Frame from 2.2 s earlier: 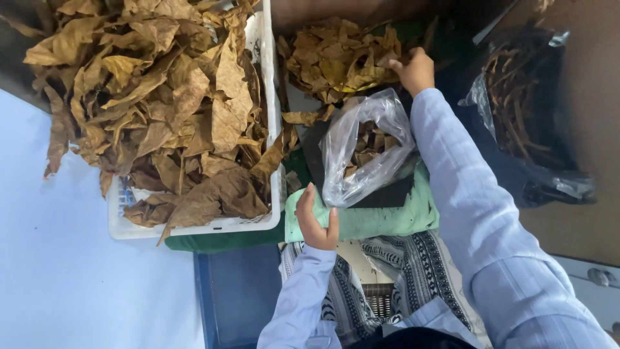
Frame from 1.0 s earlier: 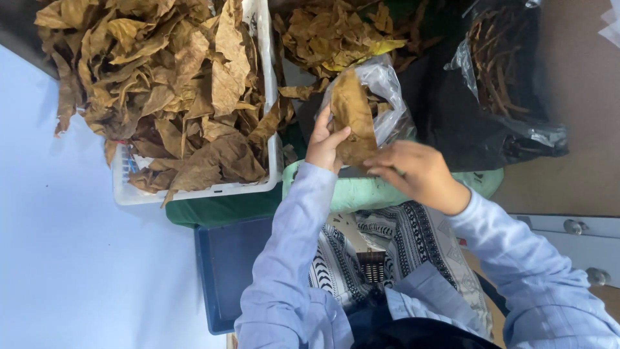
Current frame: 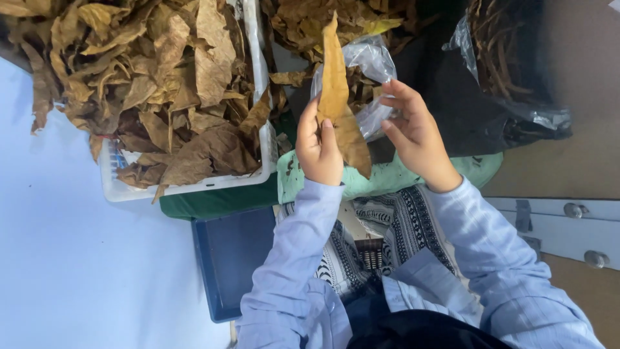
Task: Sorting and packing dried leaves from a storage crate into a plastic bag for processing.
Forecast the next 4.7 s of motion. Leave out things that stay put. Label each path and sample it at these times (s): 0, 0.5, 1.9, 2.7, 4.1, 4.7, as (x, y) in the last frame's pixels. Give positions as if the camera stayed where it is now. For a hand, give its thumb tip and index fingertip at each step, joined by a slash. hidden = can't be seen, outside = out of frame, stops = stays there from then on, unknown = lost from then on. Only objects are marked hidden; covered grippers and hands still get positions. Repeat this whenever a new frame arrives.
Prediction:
tapered golden-brown dried leaf: (338, 105) (338, 93) (359, 83) (356, 97) (358, 97) (360, 103)
left hand: (325, 120)/(317, 94) (324, 101)/(302, 75) (358, 123)/(346, 98) (356, 123)/(345, 116) (355, 99)/(347, 95) (354, 105)/(343, 82)
right hand: (385, 120)/(391, 79) (371, 106)/(363, 102) (349, 112)/(391, 52) (359, 96)/(381, 55) (368, 102)/(358, 81) (372, 107)/(355, 84)

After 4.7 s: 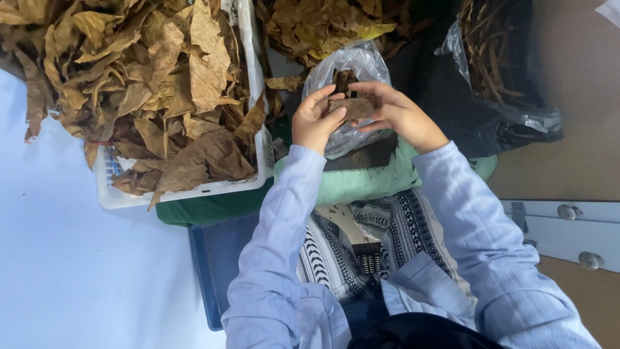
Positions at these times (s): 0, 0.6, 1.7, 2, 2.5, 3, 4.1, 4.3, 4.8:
tapered golden-brown dried leaf: (353, 108) (362, 81) hidden hidden hidden hidden hidden hidden hidden
pale tan dried leaf: (207, 58) (207, 58) (207, 58) (207, 58) (207, 58) hidden (344, 109) (342, 111) (344, 120)
left hand: (348, 110)/(336, 88) (334, 99)/(323, 86) (329, 157)/(300, 138) (336, 161)/(304, 142) (335, 160)/(316, 146) (334, 161)/(316, 147) (338, 118)/(338, 108) (342, 122)/(339, 106) (342, 119)/(337, 99)
right hand: (364, 112)/(347, 90) (369, 81)/(370, 77) (332, 95)/(335, 94) (332, 102)/(335, 98) (257, 55)/(266, 50) unknown

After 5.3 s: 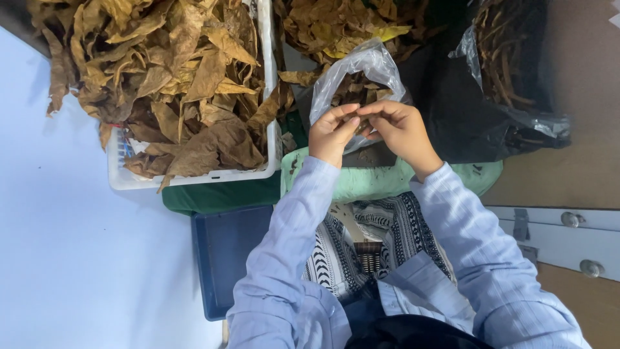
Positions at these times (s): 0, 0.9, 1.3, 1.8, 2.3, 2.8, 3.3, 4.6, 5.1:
broad wrinkled brown dried leaf: (214, 148) (214, 148) (214, 148) (214, 148) (214, 148) (210, 148) (224, 135) (342, 97) (344, 92)
left hand: (359, 118)/(353, 105) (329, 108)/(332, 83) (344, 107)/(353, 81) (344, 150)/(333, 130) (355, 192)/(315, 152) (351, 191)/(315, 153) (345, 178)/(317, 149) (319, 116)/(306, 107) (296, 97)/(302, 93)
right hand: (369, 118)/(359, 110) (339, 90)/(339, 93) (347, 90)/(347, 93) (355, 77)/(357, 80) (357, 111)/(343, 94) (241, 146)/(235, 130) (246, 111)/(248, 111) (407, 104)/(403, 107) (400, 116)/(393, 120)

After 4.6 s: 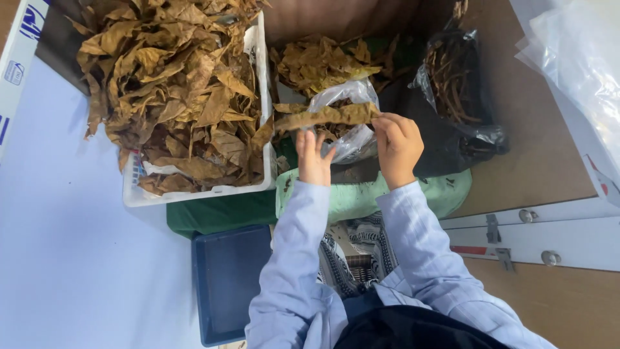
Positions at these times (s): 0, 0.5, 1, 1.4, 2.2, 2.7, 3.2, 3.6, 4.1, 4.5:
broad wrinkled brown dried leaf: (327, 116) (330, 115) (309, 127) (320, 129) (332, 126) (326, 119) (335, 131) (354, 143) (360, 133) (353, 128)
left hand: (310, 133)/(299, 128) (290, 118)/(295, 115) (299, 125)/(287, 118) (297, 130)/(281, 116) (316, 132)/(306, 115) (334, 118)/(313, 106) (337, 139)/(322, 115) (349, 152)/(354, 131) (342, 146)/(339, 134) (353, 129)/(347, 134)
right hand: (378, 118)/(375, 120) (375, 129)/(368, 132) (355, 164)/(351, 145) (369, 142)/(365, 132) (363, 125)/(348, 123) (355, 139)/(342, 117) (349, 145)/(354, 115) (340, 130)/(339, 112) (353, 114)/(371, 118) (347, 171)/(349, 159)

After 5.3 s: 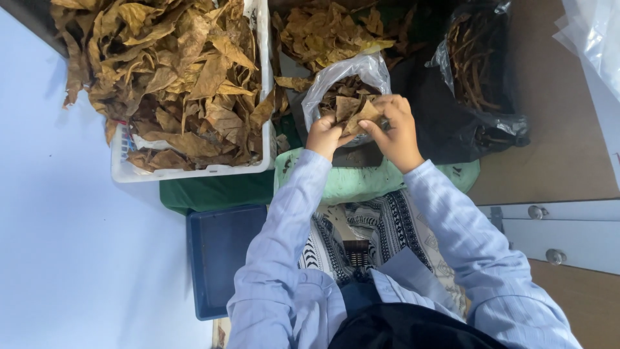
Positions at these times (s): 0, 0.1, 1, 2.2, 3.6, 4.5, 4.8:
left hand: (349, 121)/(349, 114) (349, 123)/(350, 114) (357, 130)/(350, 118) (332, 120)/(340, 109) (315, 123)/(290, 103) (312, 160)/(316, 148) (343, 163)/(317, 142)
right hand: (360, 121)/(372, 113) (363, 119)/(378, 103) (352, 121)/(354, 110) (361, 115)/(361, 114) (328, 91)/(328, 93) (342, 103)/(346, 100) (284, 100)/(298, 83)

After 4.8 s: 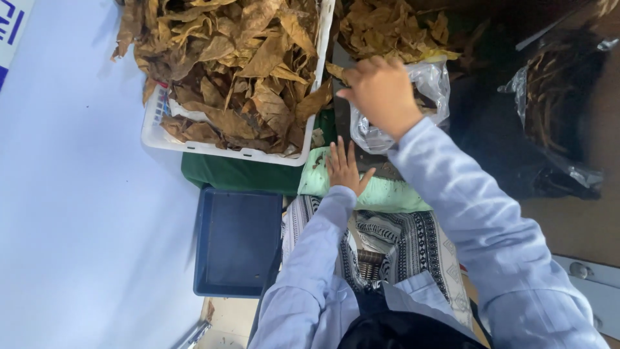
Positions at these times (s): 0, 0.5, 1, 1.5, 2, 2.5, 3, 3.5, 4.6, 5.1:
narrow golden-brown dried leaf: (314, 101) (313, 98) (376, 47) (453, 74) (416, 98) (419, 121) (422, 104) (423, 89) (410, 106) (403, 104)
left hand: (376, 170)/(354, 143) (373, 175)/(354, 155) (370, 173)/(355, 149) (372, 178)/(355, 156) (409, 95)/(401, 92) (407, 103)/(403, 92) (401, 108)/(399, 99) (420, 112)/(411, 103) (398, 112)/(403, 103) (401, 107)/(398, 102)
right hand: (338, 95)/(357, 81) (313, 111)/(323, 91) (382, 68)/(386, 74) (430, 92)/(426, 101) (420, 108)/(412, 107) (427, 103)/(425, 106) (414, 112)/(420, 111) (417, 103)/(437, 93) (414, 106)/(419, 105) (409, 103)/(410, 99)

